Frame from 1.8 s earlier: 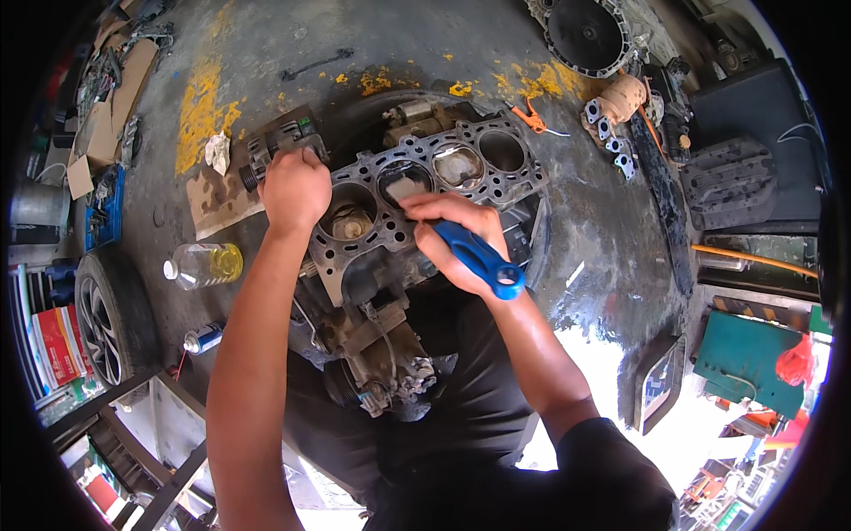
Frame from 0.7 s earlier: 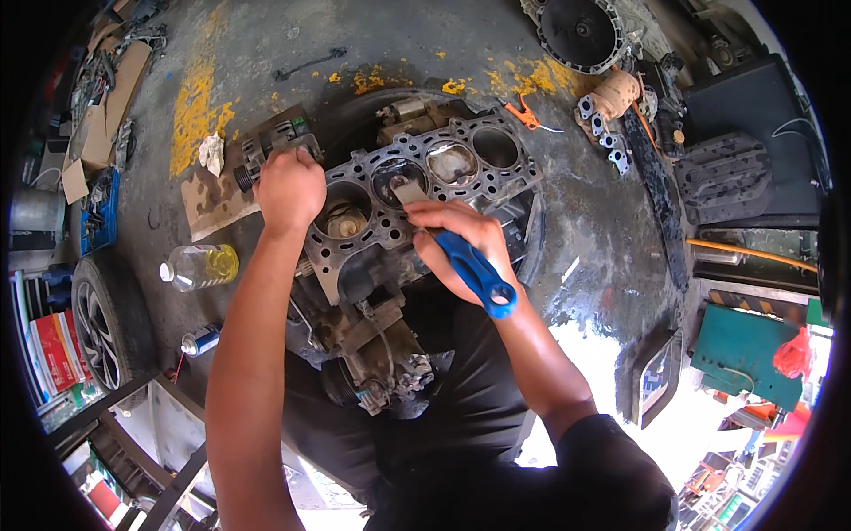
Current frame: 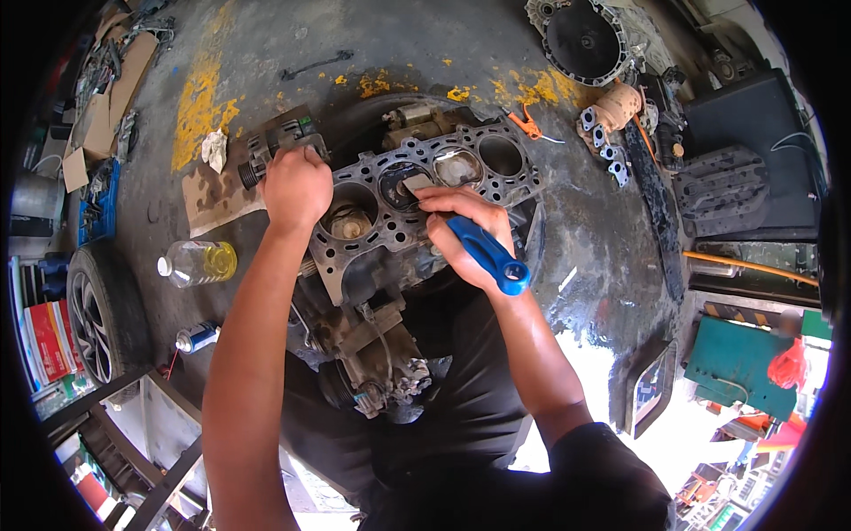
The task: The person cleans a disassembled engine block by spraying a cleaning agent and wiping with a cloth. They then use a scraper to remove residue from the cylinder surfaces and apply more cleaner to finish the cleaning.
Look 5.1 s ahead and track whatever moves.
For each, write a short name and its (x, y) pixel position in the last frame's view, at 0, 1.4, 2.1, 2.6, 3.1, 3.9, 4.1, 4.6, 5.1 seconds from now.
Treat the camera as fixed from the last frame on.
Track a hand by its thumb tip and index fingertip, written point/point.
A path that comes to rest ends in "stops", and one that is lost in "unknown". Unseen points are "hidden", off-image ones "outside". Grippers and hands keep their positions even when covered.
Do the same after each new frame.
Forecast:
blue-handled metal scraper: (464, 231) (471, 283) (466, 280) (465, 286) (472, 275) (492, 246) (484, 256) (452, 254) (436, 260)
right hand: (436, 224)/(427, 210) (444, 265)/(442, 261) (436, 262)/(438, 256) (441, 271)/(440, 266) (443, 266)/(444, 260) (466, 253)/(465, 229) (451, 250)/(449, 233) (429, 247)/(427, 235) (413, 242)/(415, 232)

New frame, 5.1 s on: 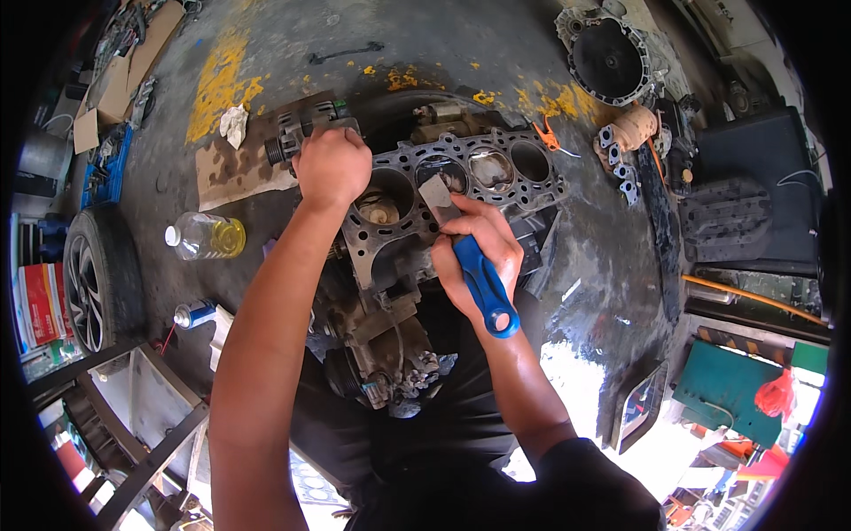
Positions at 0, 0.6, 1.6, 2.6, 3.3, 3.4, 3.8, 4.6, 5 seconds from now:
blue-handled metal scraper: (468, 251) (459, 239) (513, 246) (526, 202) (527, 199) (522, 187) (537, 211) (525, 183) (547, 200)
right hand: (447, 231)/(451, 221) (440, 218)/(447, 212) (487, 223)/(492, 221) (498, 194)/(497, 188) (496, 188)/(496, 184) (493, 181)/(493, 176) (513, 202)/(511, 197) (504, 165)/(495, 167) (524, 192)/(521, 183)

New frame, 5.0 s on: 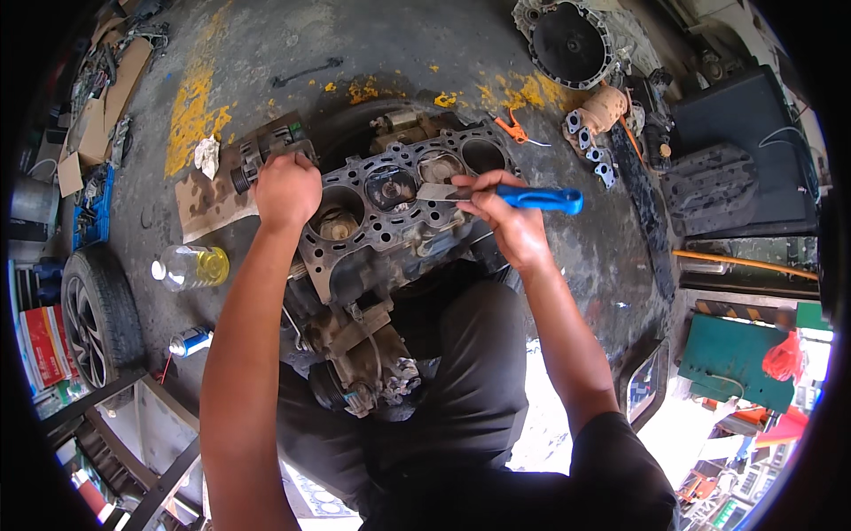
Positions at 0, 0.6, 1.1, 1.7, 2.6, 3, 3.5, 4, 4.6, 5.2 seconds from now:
blue-handled metal scraper: (503, 195) (483, 186) (464, 136) (443, 125) (432, 124) (427, 125) (448, 121) stops
right hand: (477, 190)/(474, 182) (451, 183)/(450, 174) (445, 129)/(445, 122) (429, 116)/(417, 136) (417, 120)/(404, 142) (419, 119)/(413, 130) (430, 117)/(426, 125) stops

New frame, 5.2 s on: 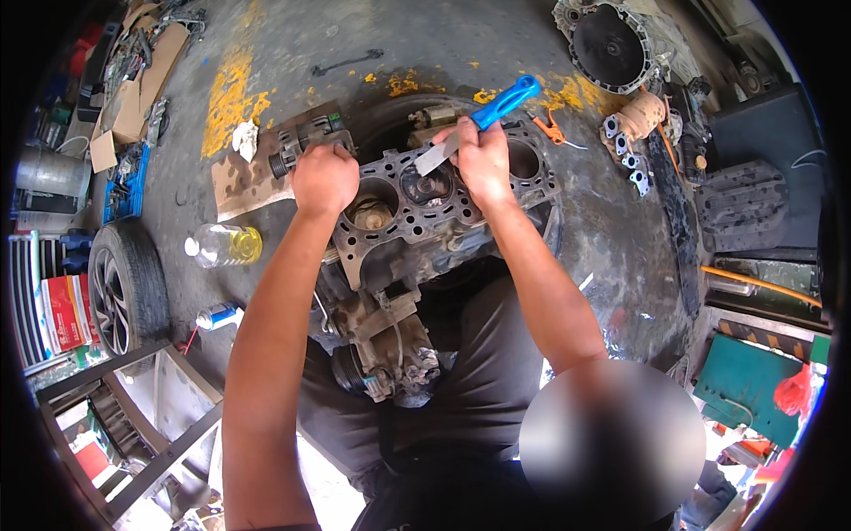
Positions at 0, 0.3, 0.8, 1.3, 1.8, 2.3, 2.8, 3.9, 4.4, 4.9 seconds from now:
blue-handled metal scraper: (479, 122) (476, 116) (465, 118) (484, 116) (480, 118) (523, 162) (514, 175) (473, 141) (489, 131) (497, 133)
right hand: (461, 117)/(457, 125) (461, 113)/(457, 122) (451, 116)/(447, 125) (468, 111)/(463, 119) (467, 116)/(463, 123) (507, 154)/(501, 150) (486, 172)/(475, 178) (448, 158)/(458, 159) (460, 147)/(466, 146) (468, 143)/(472, 146)

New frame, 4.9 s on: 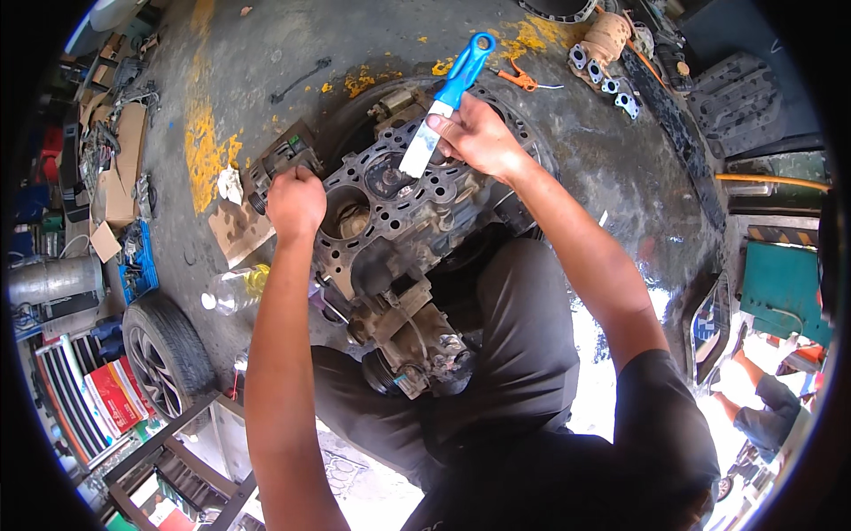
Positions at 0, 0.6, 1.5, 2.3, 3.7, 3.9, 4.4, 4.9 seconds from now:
blue-handled metal scraper: (448, 102) (442, 116) (455, 112) (467, 140) (463, 167) (462, 159) (447, 206) (451, 214)
right hand: (422, 122)/(428, 123) (423, 131)/(431, 133) (427, 133)/(435, 134) (431, 150)/(446, 155) (421, 178)/(429, 158) (425, 168)/(437, 130) (429, 209)/(423, 201) (420, 205)/(418, 197)

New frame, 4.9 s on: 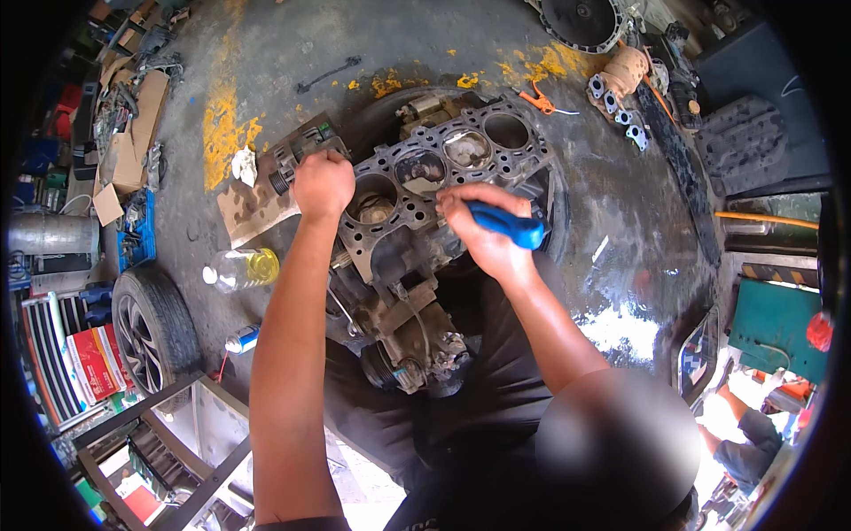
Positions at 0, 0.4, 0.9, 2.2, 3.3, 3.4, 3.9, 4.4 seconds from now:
blue-handled metal scraper: (475, 214) (475, 218) (463, 226) (462, 221) (482, 178) (472, 159) (482, 153) (484, 150)
right hand: (447, 202)/(445, 194) (451, 201)/(441, 200) (445, 209)/(436, 205) (445, 220)/(434, 209) (467, 198)/(453, 194) (454, 177)/(442, 172) (466, 171)/(460, 168) (474, 167)/(466, 163)

